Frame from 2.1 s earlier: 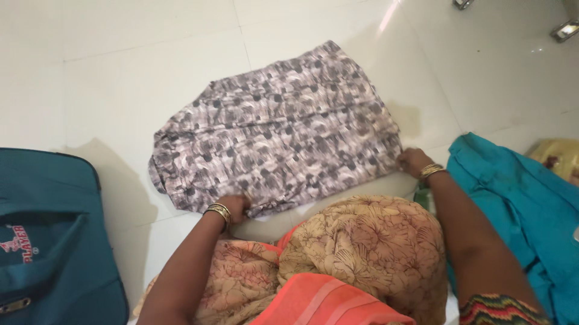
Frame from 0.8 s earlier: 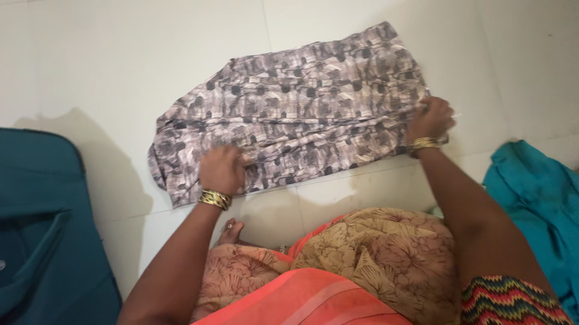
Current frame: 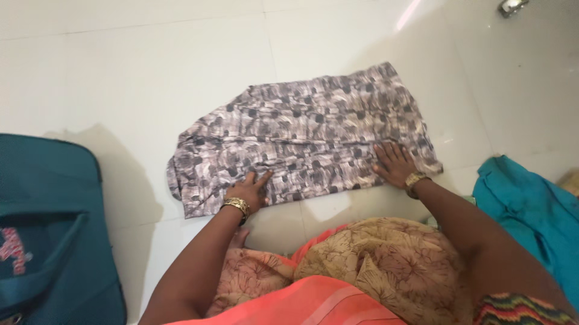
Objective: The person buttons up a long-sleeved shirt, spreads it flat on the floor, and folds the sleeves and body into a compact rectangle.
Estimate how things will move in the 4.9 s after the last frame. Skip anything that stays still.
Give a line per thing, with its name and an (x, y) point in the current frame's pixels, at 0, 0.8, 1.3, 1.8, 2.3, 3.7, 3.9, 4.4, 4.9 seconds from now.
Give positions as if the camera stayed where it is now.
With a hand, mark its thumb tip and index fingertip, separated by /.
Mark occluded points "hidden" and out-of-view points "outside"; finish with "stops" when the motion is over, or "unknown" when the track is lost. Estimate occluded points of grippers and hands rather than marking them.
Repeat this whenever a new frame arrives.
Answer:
grey patterned shirt: (306, 142) (298, 143) (314, 163) (310, 166) (308, 167) (321, 163) (322, 163) (315, 164) (311, 163)
left hand: (269, 202)/(271, 171) (218, 115)/(213, 106) (211, 131)/(211, 130) (264, 151)/(255, 147) (281, 163)/(266, 141) (283, 158)/(283, 157) (262, 163)/(257, 166) (273, 167)/(268, 169) (271, 163)/(264, 162)
right hand: (374, 169)/(376, 145) (386, 70)/(379, 56) (424, 89)/(421, 89) (432, 135)/(431, 134) (301, 155)/(305, 131) (346, 133)/(356, 111) stops

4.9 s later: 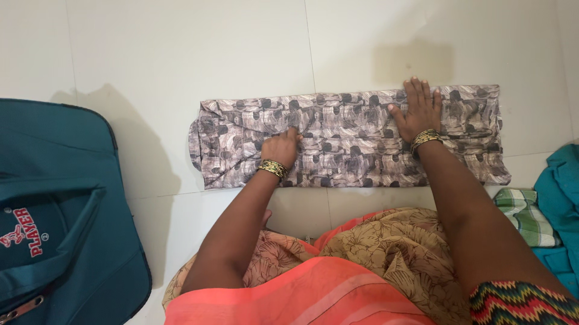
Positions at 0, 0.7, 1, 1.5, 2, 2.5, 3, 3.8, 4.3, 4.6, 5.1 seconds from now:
grey patterned shirt: (346, 140) (344, 139) (343, 134) (344, 132) (346, 129) (336, 130) stops
left hand: (300, 136)/(292, 133) (294, 137)/(291, 128) (294, 137)/(288, 122) (290, 131)/(282, 110) (291, 128)/(283, 107) (288, 127)/(279, 106) (290, 127)/(281, 107) (297, 133)/(280, 107) (294, 128)/(280, 104) (298, 134)/(296, 111) (299, 134)/(296, 111)
right hand: (392, 106)/(408, 81) (392, 105)/(412, 80) (398, 97)/(418, 75) (411, 94)/(417, 77) (527, 62)/(508, 65) (481, 134)/(490, 120) (489, 118)/(495, 116) (485, 106)/(489, 107) (484, 108)/(485, 108) (486, 108)/(487, 104) (375, 128)/(364, 122)

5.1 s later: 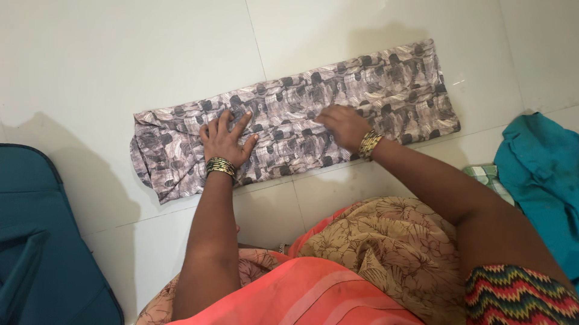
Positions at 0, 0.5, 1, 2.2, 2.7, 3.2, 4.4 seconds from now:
grey patterned shirt: (293, 125) (290, 126) (298, 127) (296, 130) (306, 123) (311, 127) (310, 118)
left hand: (255, 138)/(248, 115) (255, 139)/(248, 116) (256, 140)/(250, 118) (263, 141)/(244, 113) (263, 134)/(240, 104) (179, 148)/(170, 145) (196, 176)/(188, 175)
right hand: (328, 121)/(317, 116) (428, 78)/(423, 74) (425, 62)/(434, 63) (398, 75)/(418, 54) (300, 121)/(310, 89) (304, 120)/(314, 88) (305, 110)/(315, 78)

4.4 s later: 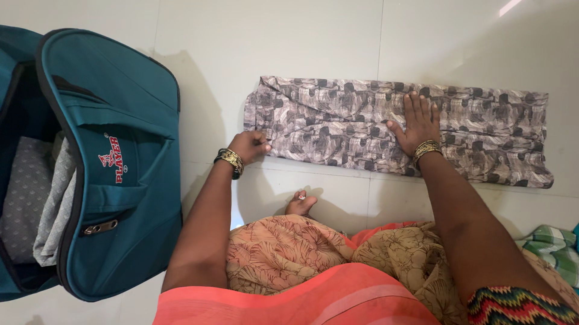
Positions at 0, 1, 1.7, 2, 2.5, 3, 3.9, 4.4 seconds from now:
grey patterned shirt: (394, 129) (394, 127) (394, 127) (394, 128) (395, 130) (394, 131) (384, 130) (380, 129)
left hand: (269, 150)/(262, 148) (264, 152)/(261, 147) (264, 157)/(260, 147) (261, 160)/(260, 150) (260, 158)/(255, 150) (322, 130)/(317, 116) (369, 175)/(360, 129) (375, 173)/(360, 126)
right hand: (390, 121)/(408, 95) (391, 121)/(409, 95) (391, 120)/(409, 94) (391, 120)/(409, 95) (389, 122)/(407, 96) (384, 125)/(402, 99) (358, 137)/(378, 108) (444, 150)/(475, 126)

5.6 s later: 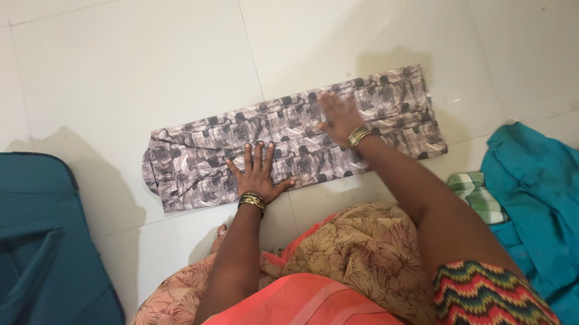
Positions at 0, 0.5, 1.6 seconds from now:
left hand: (293, 183)/(270, 146) (292, 184)/(268, 146) (253, 119)/(239, 107)
right hand: (317, 123)/(321, 98) (364, 92)/(387, 68) (293, 146)/(291, 119)

